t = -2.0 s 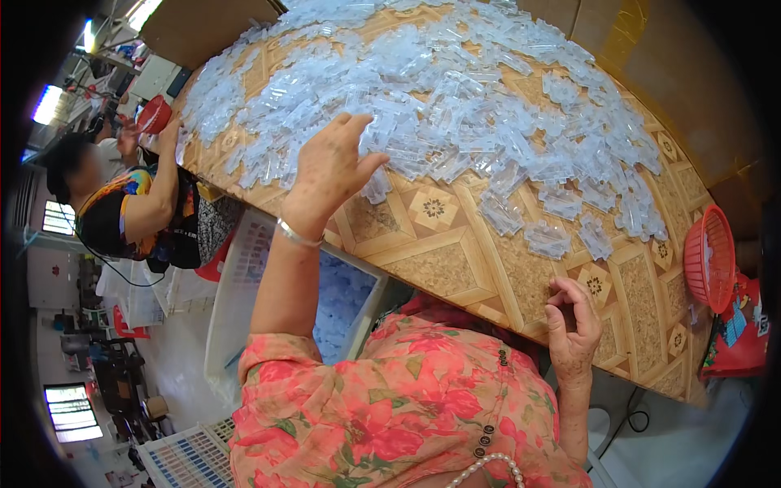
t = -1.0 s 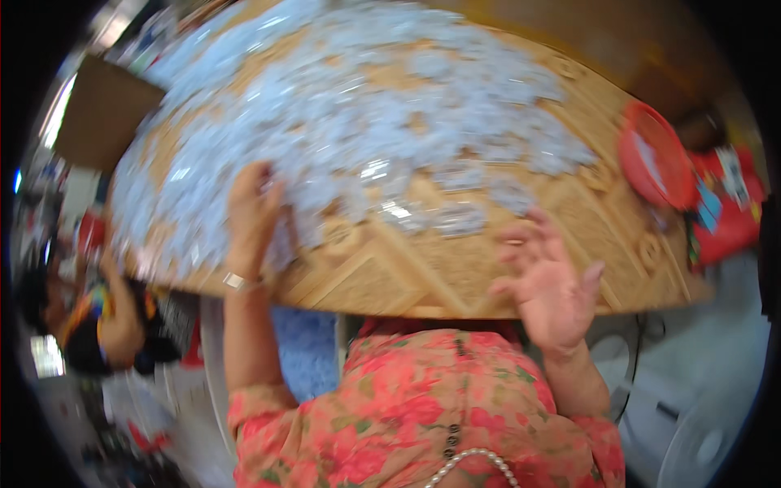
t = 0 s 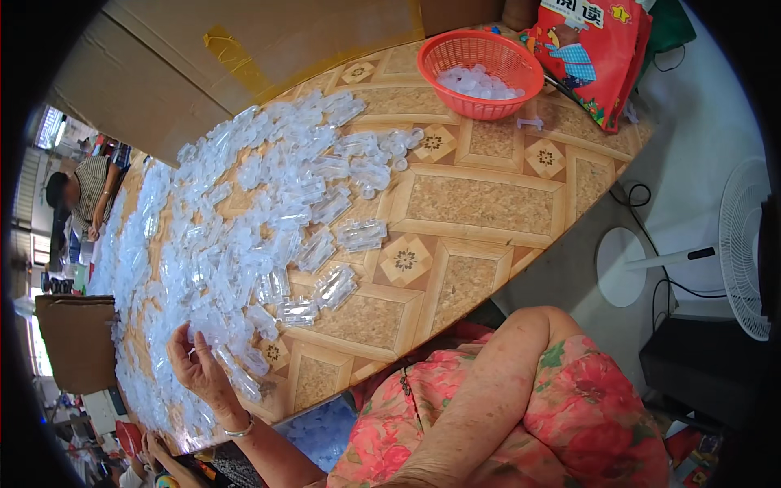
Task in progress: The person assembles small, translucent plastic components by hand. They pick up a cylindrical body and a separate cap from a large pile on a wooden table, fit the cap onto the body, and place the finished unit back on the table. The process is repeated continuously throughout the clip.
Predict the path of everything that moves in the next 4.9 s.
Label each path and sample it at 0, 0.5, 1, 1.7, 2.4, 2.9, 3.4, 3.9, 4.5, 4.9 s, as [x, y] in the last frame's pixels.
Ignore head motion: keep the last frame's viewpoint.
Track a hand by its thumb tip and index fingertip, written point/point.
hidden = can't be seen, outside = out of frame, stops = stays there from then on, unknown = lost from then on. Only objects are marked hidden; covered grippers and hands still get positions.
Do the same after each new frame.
translucent plastic shell half: hidden [373, 314] [370, 308] [368, 301] [362, 298] [362, 296] [364, 297] [375, 293] [386, 294] [382, 294]
translucent plastic shell half: [361, 234] [361, 234] [361, 234] [361, 234] [370, 238] [402, 242] [391, 242] [367, 249] [358, 251] [358, 251]
translucent plastic shell half: hidden hidden hidden hidden hidden hidden hidden hidden [259, 165] [267, 181]
left hand: [196, 334]/[186, 325] [351, 313]/[344, 283] [371, 342]/[341, 308] [375, 322]/[349, 292] [370, 316]/[343, 293] [373, 314]/[343, 294] [370, 317]/[344, 291] [376, 315]/[356, 289] [387, 313]/[368, 284] [383, 312]/[365, 285]
right hand: [263, 465]/outside [257, 473]/outside [339, 415]/[304, 369] [391, 247]/[384, 218] [393, 248]/[397, 220] [426, 251]/[421, 226] [417, 245]/[420, 224] [391, 231]/[392, 208] [269, 170]/[258, 144] [279, 200]/[250, 161]

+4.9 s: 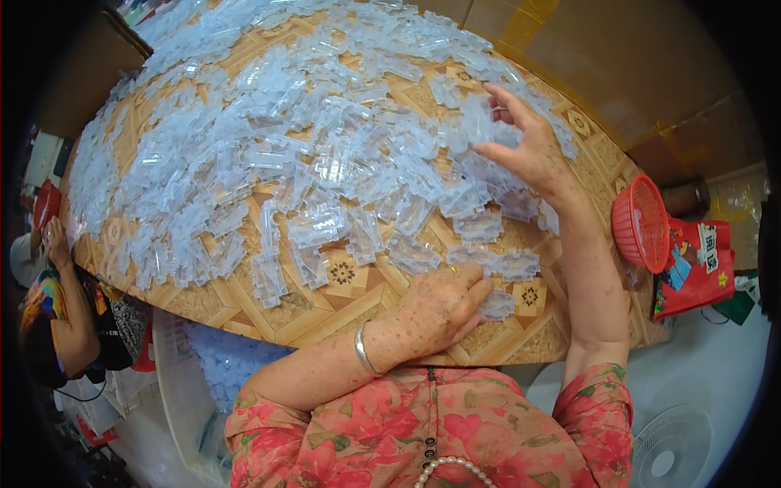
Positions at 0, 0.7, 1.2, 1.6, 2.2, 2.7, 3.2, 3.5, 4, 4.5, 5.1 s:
translucent plastic shell half: [484, 122] [541, 302] [551, 315] [542, 303] [541, 302] [547, 288] [537, 282] [534, 282] [501, 256] stops
translucent plastic shell half: hidden hidden hidden hidden hidden hidden hidden hidden hidden [344, 117] [423, 149]
left hand: [477, 317]/[487, 287] [473, 306]/[483, 277] [476, 305]/[482, 276] [476, 306]/[484, 278] [477, 307]/[484, 276] [476, 308]/[485, 280] [479, 307]/[491, 274] [479, 313]/[487, 284] [481, 316]/[489, 286] [489, 314]/[487, 286] [330, 127]/[331, 107]
right hand: [479, 148]/[485, 90] [526, 327]/[553, 274] [565, 305]/[544, 317] [551, 308]/[553, 293] [530, 325]/[551, 277] [565, 286]/[552, 266] [546, 289]/[542, 265] [543, 288]/[541, 264] [519, 242]/[517, 211] [362, 121]/[356, 95] [440, 147]/[431, 129]

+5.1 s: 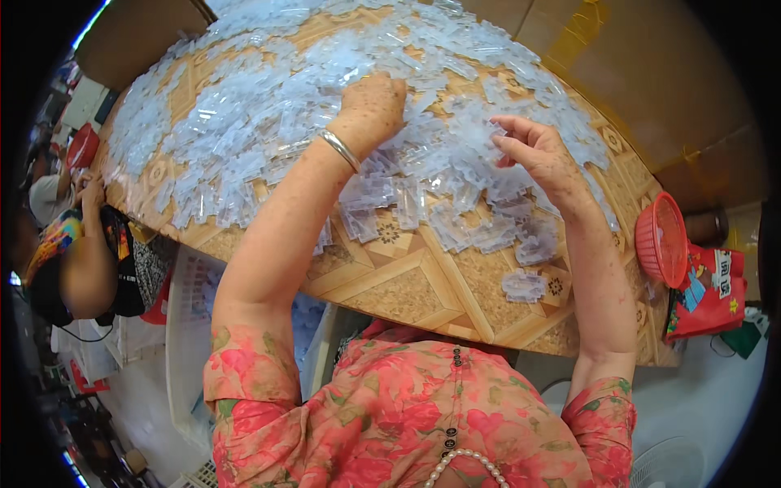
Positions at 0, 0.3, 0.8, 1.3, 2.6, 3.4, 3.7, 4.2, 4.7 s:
translucent plastic shell half: [477, 138] [499, 178] [496, 191] [484, 185] [559, 278] [558, 284] [558, 283] [559, 287] [550, 286]
translucent plastic shell half: hidden hidden [370, 91] [395, 127] [552, 274] [553, 281] [554, 280] [555, 284] [547, 282]
left hand: [394, 107]/[396, 90] [387, 109]/[384, 91] [386, 96]/[378, 90] [394, 109]/[408, 115] [544, 287]/[556, 235] [544, 298]/[562, 243] [542, 301]/[559, 243] [542, 304]/[563, 247] [538, 306]/[554, 257]
right hand: [493, 137]/[485, 122] [515, 180]/[503, 161] [515, 196]/[501, 177] [504, 187]/[490, 168] [528, 309]/[579, 245] [523, 317]/[574, 250] [522, 315]/[574, 251] [520, 314]/[580, 255] [511, 305]/[574, 258]

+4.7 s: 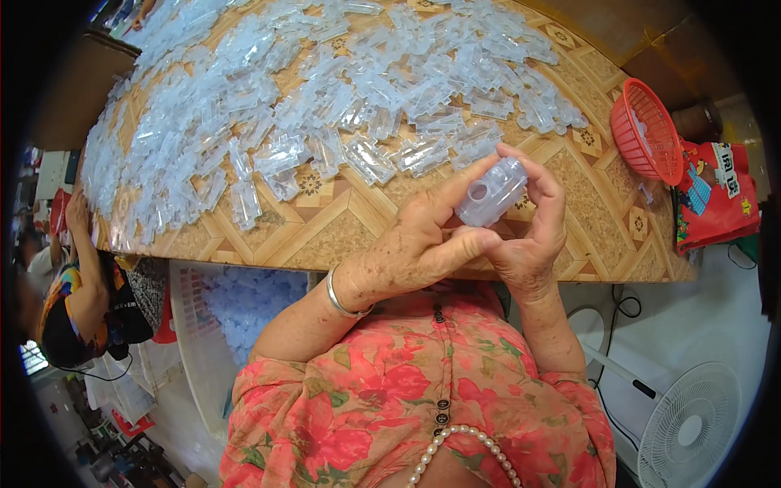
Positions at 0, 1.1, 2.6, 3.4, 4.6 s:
translucent plastic shell half: [494, 194] [471, 220] [462, 212] stops
translucent plastic shell half: [489, 190] [470, 218] [462, 209] stops
left hand: [483, 221]/[491, 159] [453, 230]/[465, 196] [443, 228]/[450, 187] [448, 230]/[450, 194] [449, 225]/[452, 191]
right hand: [456, 227]/[515, 154] [474, 239]/[484, 205] [544, 200]/[545, 187] [479, 231]/[478, 196] [478, 229]/[480, 204]

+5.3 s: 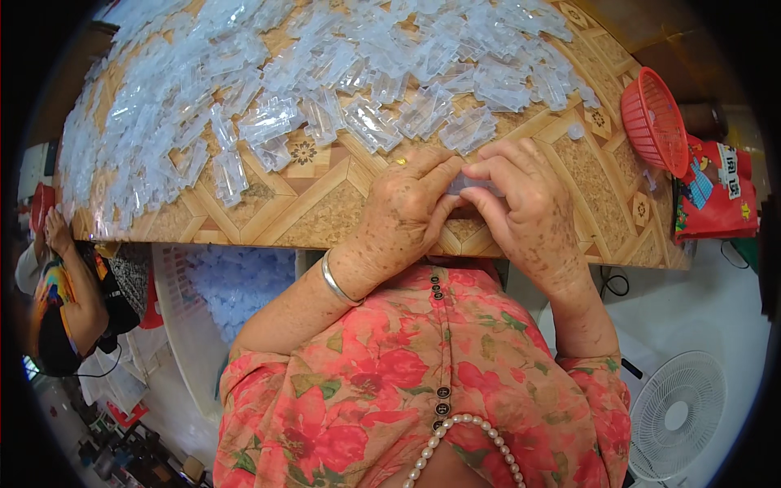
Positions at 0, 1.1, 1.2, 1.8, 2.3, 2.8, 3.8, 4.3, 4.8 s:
translucent plastic shell half: [471, 185] [474, 182] [470, 181] [496, 187] [492, 193] [463, 192] hidden hidden hidden
translucent plastic shell half: [470, 183] [473, 179] [469, 178] [495, 186] [491, 192] [463, 189] hidden hidden hidden
translucent plastic shell half: hidden hidden hidden hidden hidden hidden hidden [504, 51] [507, 142]
left hand: [454, 199]/[465, 162] [459, 190]/[463, 149] [464, 185]/[468, 155] [489, 187]/[497, 172] [488, 191]/[498, 174] [450, 194]/[460, 168] [447, 175]/[461, 147] [489, 175]/[499, 154] [493, 170]/[486, 121]
right hand: [472, 195]/[475, 168] [492, 183]/[494, 167] [487, 179]/[488, 172] [493, 170]/[498, 170] [486, 177]/[496, 174] [487, 170]/[482, 175] [537, 103]/[537, 92] [498, 59]/[510, 40] [522, 144]/[524, 128]

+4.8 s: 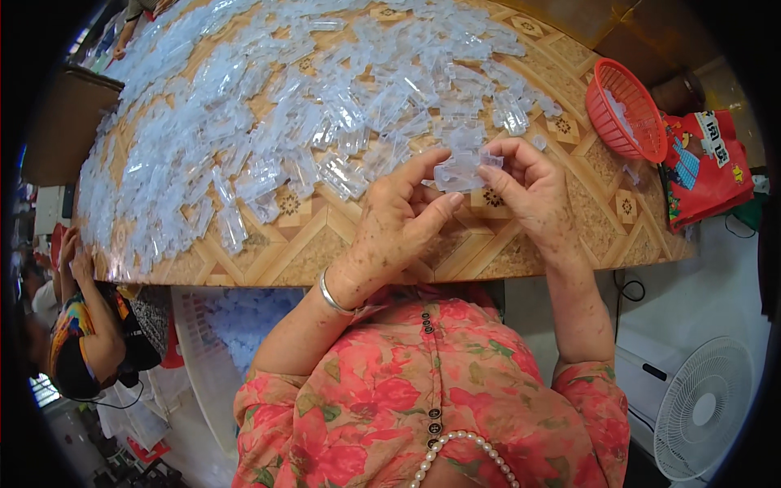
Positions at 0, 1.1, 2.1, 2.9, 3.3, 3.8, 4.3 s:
translucent plastic shell half: [465, 171] [436, 197] [461, 199] [436, 205] [441, 193] [462, 200] [461, 196]
translucent plastic shell half: hidden [482, 157] [499, 180] [498, 179] [501, 184] [485, 190] [480, 209]
left hand: [454, 199]/[444, 154] [428, 213]/[428, 175] [459, 211]/[458, 174] [419, 209]/[425, 180] [433, 205]/[435, 175] [450, 192]/[466, 173] [450, 198]/[466, 163]
right hand: [480, 169]/[480, 154] [500, 178]/[497, 144] [481, 220]/[479, 191] [502, 205]/[504, 171] [499, 208]/[515, 157] [458, 225]/[504, 160] [461, 240]/[501, 168]

